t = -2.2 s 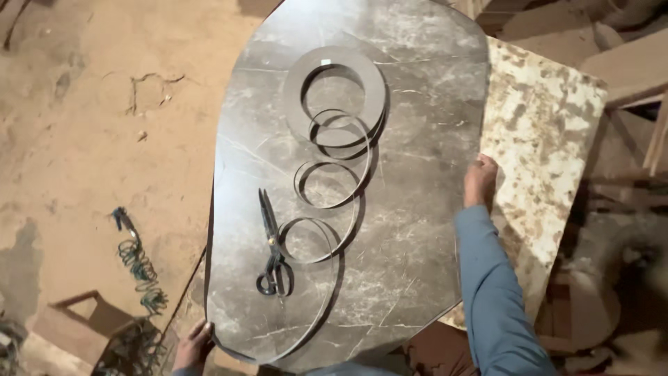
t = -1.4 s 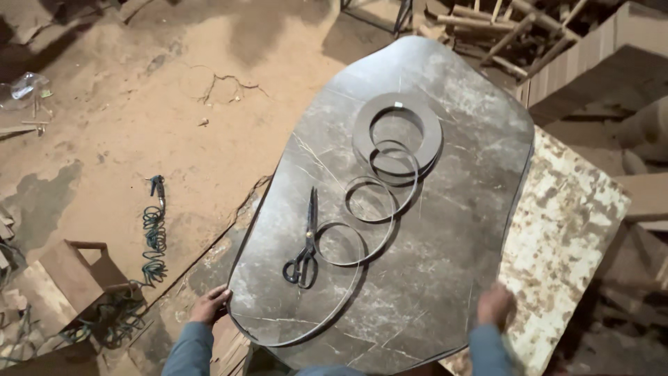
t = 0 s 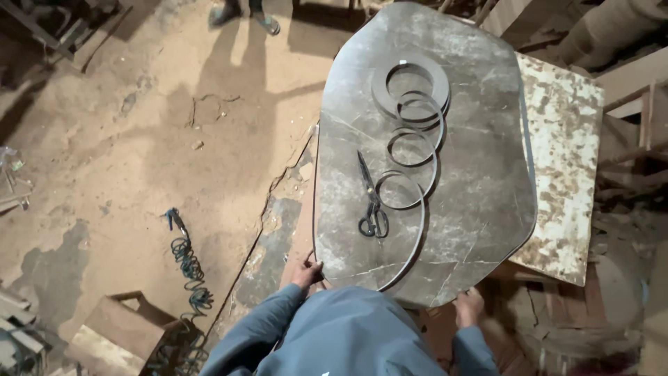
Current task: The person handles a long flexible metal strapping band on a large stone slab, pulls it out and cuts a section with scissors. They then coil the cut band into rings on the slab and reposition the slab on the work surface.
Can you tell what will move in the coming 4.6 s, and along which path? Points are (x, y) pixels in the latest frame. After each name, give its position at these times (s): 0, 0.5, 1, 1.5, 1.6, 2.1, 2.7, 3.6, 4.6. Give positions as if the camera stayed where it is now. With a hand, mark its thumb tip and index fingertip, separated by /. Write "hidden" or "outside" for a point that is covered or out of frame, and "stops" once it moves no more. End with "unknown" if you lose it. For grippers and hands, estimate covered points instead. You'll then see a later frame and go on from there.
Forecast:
long grey flexible band: (530, 172) (534, 169) (535, 165) (540, 188) (541, 193) (537, 216) (534, 175) (527, 145) (528, 143)
left hand: (327, 256)/(321, 245) (324, 255)/(317, 239) (325, 254)/(318, 240) (324, 258)/(317, 238) (320, 261)/(313, 242) (309, 269)/(303, 252) (306, 273)/(299, 260) (316, 268)/(309, 257) (319, 265)/(311, 250)
right hand: (457, 283)/(458, 273) (481, 258)/(486, 248) (467, 269)/(476, 262) (440, 288)/(447, 277) (443, 288)/(450, 277) (488, 260)/(488, 250) (504, 254)/(500, 253) (480, 187)/(484, 192) (328, 213)/(315, 196)

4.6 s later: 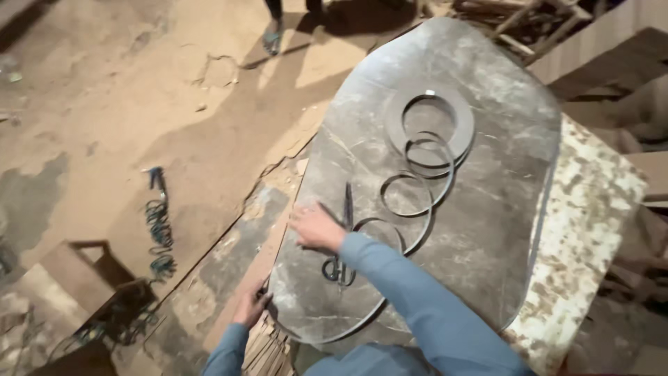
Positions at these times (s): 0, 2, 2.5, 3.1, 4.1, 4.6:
long grey flexible band: (539, 235) (546, 254) (535, 267) (520, 286) (549, 221) (538, 210)
right hand: (301, 241)/(293, 219) (495, 319)/(518, 316) outside outside/(474, 372) (531, 221)/(556, 222) (518, 208)/(536, 206)

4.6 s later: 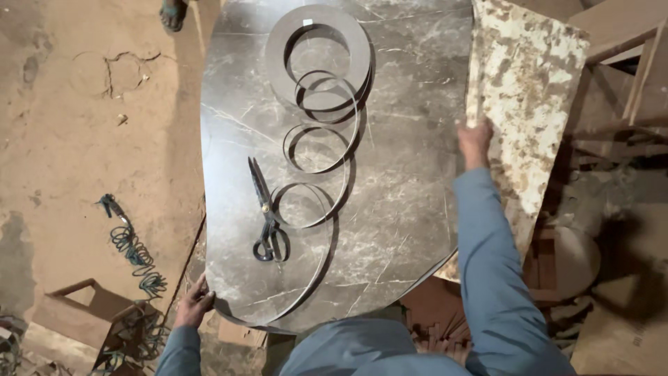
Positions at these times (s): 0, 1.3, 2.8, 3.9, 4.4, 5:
long grey flexible band: (467, 110) (461, 210) (403, 168) (223, 233) (239, 212) (236, 208)
left hand: (218, 286)/(209, 262) (234, 273)/(226, 247) (243, 268)/(234, 250) (245, 285)/(243, 267) (255, 285)/(249, 267) (258, 285)/(251, 268)
right hand: (452, 114)/(472, 105) (370, 298)/(382, 292) (218, 196)/(218, 180) (196, 219)/(200, 195) (228, 170)/(227, 171) (217, 153)/(221, 151)

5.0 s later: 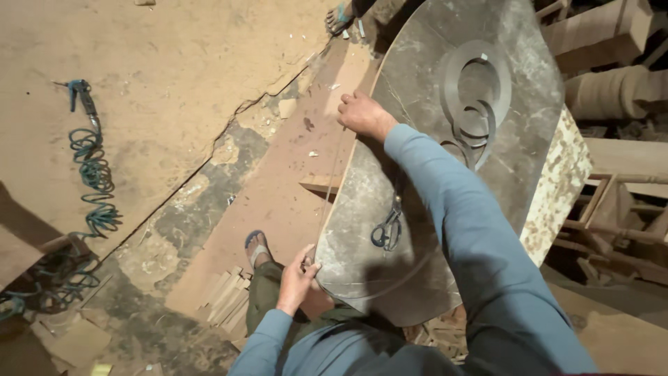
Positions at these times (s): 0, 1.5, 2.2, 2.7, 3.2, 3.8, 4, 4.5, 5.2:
long grey flexible band: (332, 183) (321, 218) (549, 220) (554, 227) (534, 244) (512, 251) (505, 249) (513, 215) (534, 177)
left hand: (320, 266)/(312, 246) (311, 263)/(306, 250) (309, 248)/(306, 236) (311, 246)/(305, 231) (309, 248)/(303, 223) (288, 254)/(285, 219) (286, 257)/(281, 222) (283, 259)/(274, 227) (273, 253)/(270, 231)
right hand: (345, 122)/(347, 122) (312, 152)/(309, 148) (383, 283)/(382, 276) (391, 310)/(383, 303) (420, 295)/(415, 293) (456, 283)/(461, 276) (444, 287)/(448, 281) (492, 229)/(497, 231) (506, 188)/(504, 183)

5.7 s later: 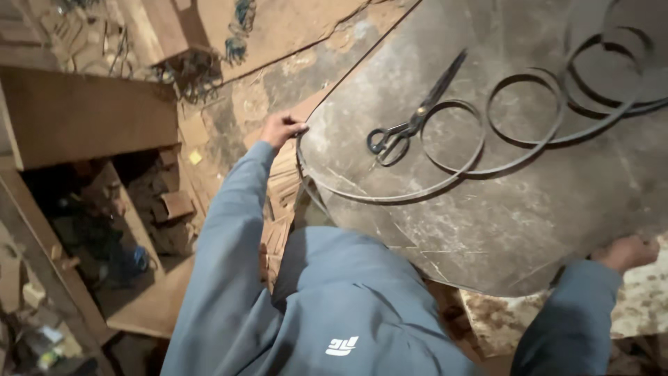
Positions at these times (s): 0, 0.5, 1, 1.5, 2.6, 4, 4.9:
black-handled scissors: (419, 115) (419, 115) (419, 115) (419, 115) (450, 132) (355, 141) (356, 143)
long grey flexible band: (350, 68) (340, 78) (304, 151) (304, 153) (363, 116) (369, 98) (366, 95)
left hand: (307, 123)/(306, 121) (311, 124)/(306, 122) (309, 127)/(312, 120) (309, 127)/(305, 124) (347, 144)/(345, 141) (356, 148)/(342, 136) (353, 146)/(339, 135)
right hand: (648, 224)/(653, 210) (662, 222)/(666, 210) (645, 219)/(665, 215) (631, 230)/(654, 229) (420, 155)/(447, 150) (353, 163)/(385, 173) (356, 161)/(381, 166)

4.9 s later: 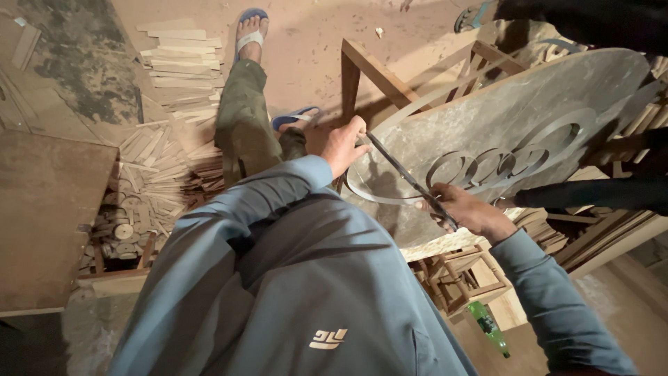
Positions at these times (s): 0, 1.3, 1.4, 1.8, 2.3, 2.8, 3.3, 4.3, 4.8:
black-handled scissors: (413, 183) (428, 150) (432, 153) (435, 158) stops
long grey flexible band: (407, 110) (319, 162) (304, 165) (357, 248) (355, 264) (421, 288) (354, 233) (349, 252) (332, 226)
left hand: (371, 148)/(361, 131) (328, 125)/(330, 114) (318, 118)/(319, 108) (301, 92)/(302, 83) (345, 98)/(345, 91) (391, 99)/(397, 85) outside (412, 133)/(407, 120) outside
right hand: (420, 208)/(425, 207) (391, 157)/(409, 159) (387, 167)/(406, 169) (314, 194)/(324, 194) (286, 208)/(289, 208) (330, 283)/(341, 284) (237, 192)/(235, 190) (238, 218)/(233, 222) (243, 194)/(241, 192)

